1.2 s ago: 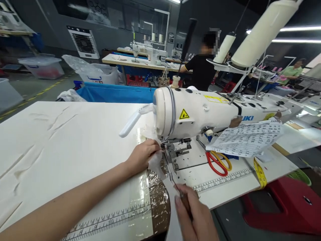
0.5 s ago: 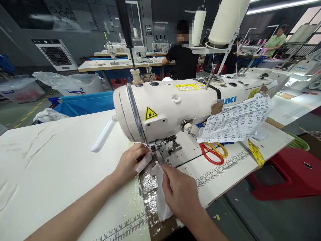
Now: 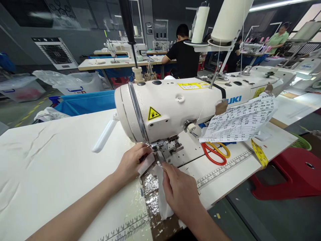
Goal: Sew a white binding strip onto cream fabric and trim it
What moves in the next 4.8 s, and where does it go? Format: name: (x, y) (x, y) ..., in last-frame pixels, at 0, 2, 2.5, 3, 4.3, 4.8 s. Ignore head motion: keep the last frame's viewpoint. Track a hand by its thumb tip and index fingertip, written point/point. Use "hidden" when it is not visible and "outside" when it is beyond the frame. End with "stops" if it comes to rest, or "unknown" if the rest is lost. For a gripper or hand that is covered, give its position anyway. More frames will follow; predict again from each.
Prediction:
sheer cream fabric piece: (160, 182) (172, 192) (176, 200) (168, 219) (158, 203) (154, 180)
wooden-handled awl: hidden hidden hidden (186, 205) (174, 185) hidden
left hand: (151, 153)/(151, 155) (147, 167)/(159, 158) (147, 165)/(157, 156) (148, 162)/(159, 159) (148, 163)/(156, 156) (149, 165)/(158, 160)

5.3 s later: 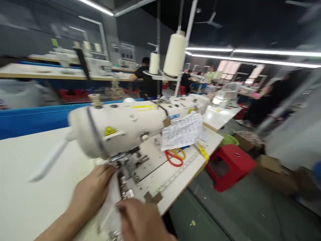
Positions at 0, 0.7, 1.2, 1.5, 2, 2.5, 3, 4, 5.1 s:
sheer cream fabric piece: (110, 204) (112, 204) (111, 203) (112, 203) (111, 202) (112, 203) (113, 205) (124, 228) (125, 217)
wooden-handled awl: hidden (128, 187) (127, 186) (127, 186) (127, 186) (127, 186) (126, 186) (140, 221) (131, 205)
left hand: (109, 176)/(117, 174) (112, 172)/(114, 176) (112, 172)/(114, 176) (113, 172)/(113, 176) (112, 172)/(113, 176) (112, 172)/(112, 174) (108, 173)/(115, 175) (109, 197)/(122, 180) (116, 196)/(123, 177)

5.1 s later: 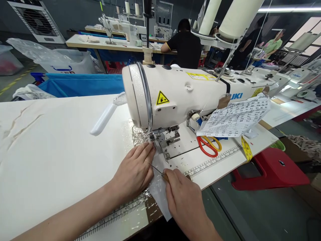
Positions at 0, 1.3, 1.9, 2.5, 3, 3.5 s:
sheer cream fabric piece: (159, 184) (149, 170) (144, 146) (141, 140) (139, 135) (134, 131)
wooden-handled awl: (164, 176) (161, 173) (186, 180) (188, 179) (182, 177) (160, 177)
left hand: (152, 164)/(157, 149) (147, 157)/(153, 147) (155, 164)/(157, 150) (154, 169)/(158, 152) (154, 164)/(157, 149) (149, 157)/(154, 146)
right hand: (172, 182)/(163, 173) (165, 177)/(156, 171) (181, 178)/(176, 178) (181, 178)/(177, 174) (182, 179)/(178, 171) (157, 171)/(150, 165)

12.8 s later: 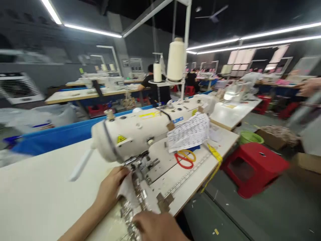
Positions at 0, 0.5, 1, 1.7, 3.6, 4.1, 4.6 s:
sheer cream fabric piece: (126, 191) (130, 192) (129, 190) (129, 189) (150, 209) (151, 218) (146, 230)
left hand: (123, 181)/(128, 177) (126, 176)/(128, 178) (126, 176)/(128, 177) (126, 176)/(126, 177) (125, 191)/(134, 178) (123, 189)/(133, 177) (124, 184)/(133, 179)
right hand: (141, 231)/(131, 220) (142, 192)/(138, 187) (143, 191)/(138, 184) (143, 193)/(137, 182) unknown

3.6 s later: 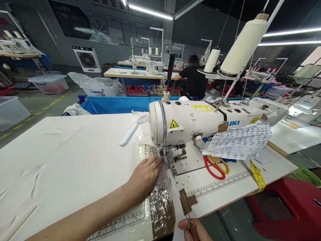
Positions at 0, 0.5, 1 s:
sheer cream fabric piece: (174, 197) (175, 206) (171, 216)

